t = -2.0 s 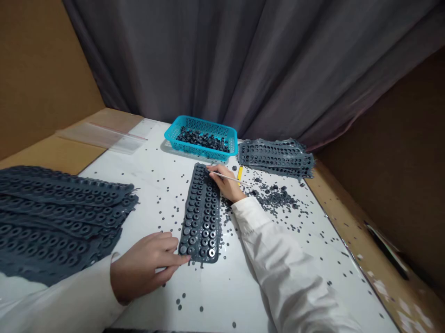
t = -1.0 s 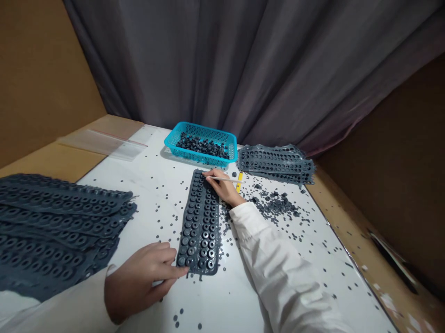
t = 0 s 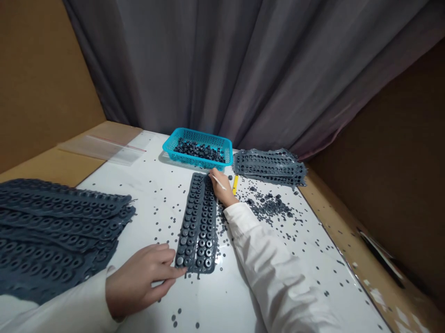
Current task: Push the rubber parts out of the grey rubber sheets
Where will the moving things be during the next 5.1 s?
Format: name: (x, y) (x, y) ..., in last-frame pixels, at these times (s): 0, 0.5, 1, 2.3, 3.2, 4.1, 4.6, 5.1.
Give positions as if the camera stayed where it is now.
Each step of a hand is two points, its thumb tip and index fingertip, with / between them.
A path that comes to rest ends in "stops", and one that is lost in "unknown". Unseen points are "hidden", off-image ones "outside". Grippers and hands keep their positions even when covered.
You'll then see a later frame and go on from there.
thin white stick tool: (219, 183) (220, 177) (222, 182) (224, 316) (235, 309) (221, 303) (234, 313) (232, 284)
left hand: (174, 271)/(186, 277) (177, 269)/(186, 274) (179, 281)/(182, 293) (171, 278)/(176, 284) (172, 279)/(178, 284) (172, 274)/(172, 284) (171, 276)/(177, 284) (170, 274)/(176, 282)
right hand: (210, 175)/(208, 178) (207, 176)/(204, 177) (210, 174)/(207, 176) (189, 288)/(188, 286) (203, 257)/(193, 245) (190, 280)/(186, 279) (199, 262)/(190, 259) (190, 272)/(187, 267)

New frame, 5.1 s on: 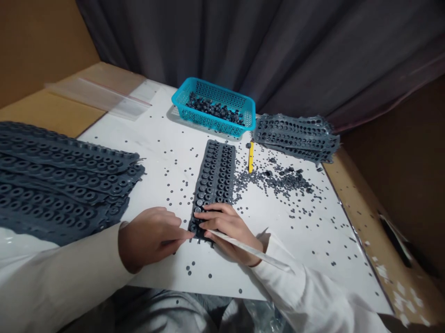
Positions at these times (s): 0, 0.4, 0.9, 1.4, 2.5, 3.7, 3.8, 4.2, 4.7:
thin white stick tool: (249, 250) (250, 259) (254, 243) (249, 239) (249, 224) (246, 210) (247, 205) (246, 204) (248, 199)
right hand: (205, 234)/(201, 229) (203, 235)/(201, 229) (218, 212)/(210, 209) (207, 224)/(204, 220) (211, 215)/(205, 211) (217, 189)/(211, 186) (214, 191)/(210, 189) (213, 197)/(208, 194) (219, 183)/(214, 180)

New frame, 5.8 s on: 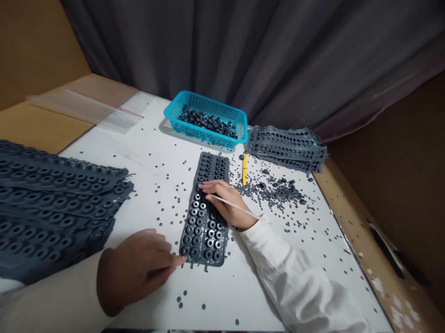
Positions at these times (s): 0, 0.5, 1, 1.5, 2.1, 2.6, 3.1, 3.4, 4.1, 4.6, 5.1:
thin white stick tool: (238, 208) (237, 197) (239, 182) (238, 179) (240, 173) (234, 178) (237, 170) (235, 176) (238, 163) stops
right hand: (208, 196)/(203, 197) (208, 191)/(205, 191) (210, 176)/(207, 176) (213, 167)/(208, 165) (214, 167)/(211, 165) (210, 168)/(205, 165) (211, 165)/(208, 164) (211, 163)/(207, 161) (213, 158)/(210, 158) (215, 154)/(211, 152) (211, 159)/(208, 158)

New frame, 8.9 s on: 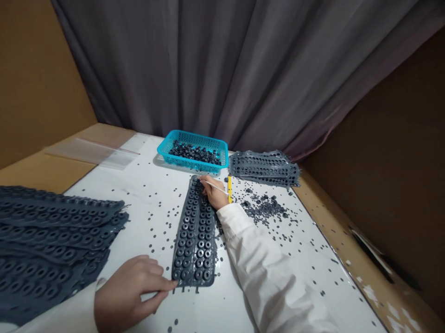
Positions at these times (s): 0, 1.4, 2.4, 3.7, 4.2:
thin white stick tool: (217, 188) (226, 191) (229, 193) (231, 200) (270, 177)
left hand: (168, 283)/(176, 294) (202, 184)/(197, 177) (203, 186)/(201, 182) (200, 183)/(202, 183) (203, 187)/(200, 180)
right hand: (200, 181)/(197, 181) (210, 189)/(208, 188) (210, 189)/(208, 188) (215, 185)/(210, 181) (247, 176)/(247, 178)

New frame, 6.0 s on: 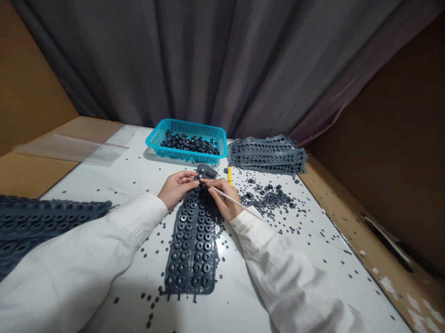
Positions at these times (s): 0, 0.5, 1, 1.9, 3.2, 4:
grey rubber sheet with ring parts: (194, 228) (194, 229) (195, 225) (195, 225) (194, 210) (291, 211)
thin white stick tool: (237, 203) (237, 207) (270, 175) (257, 183) (244, 202) hidden
yellow hand tool: (230, 176) (230, 176) (230, 176) (230, 176) (273, 173) (411, 248)
left hand: (202, 183)/(198, 176) (202, 184)/(199, 176) (197, 181)/(195, 172) (191, 185)/(197, 172) (209, 172)/(203, 160) (315, 239)/(306, 209)
right hand: (210, 189)/(207, 187) (211, 187)/(206, 186) (244, 163)/(244, 167) (244, 173)/(244, 174) (262, 171)/(258, 170) (321, 209)/(323, 218)

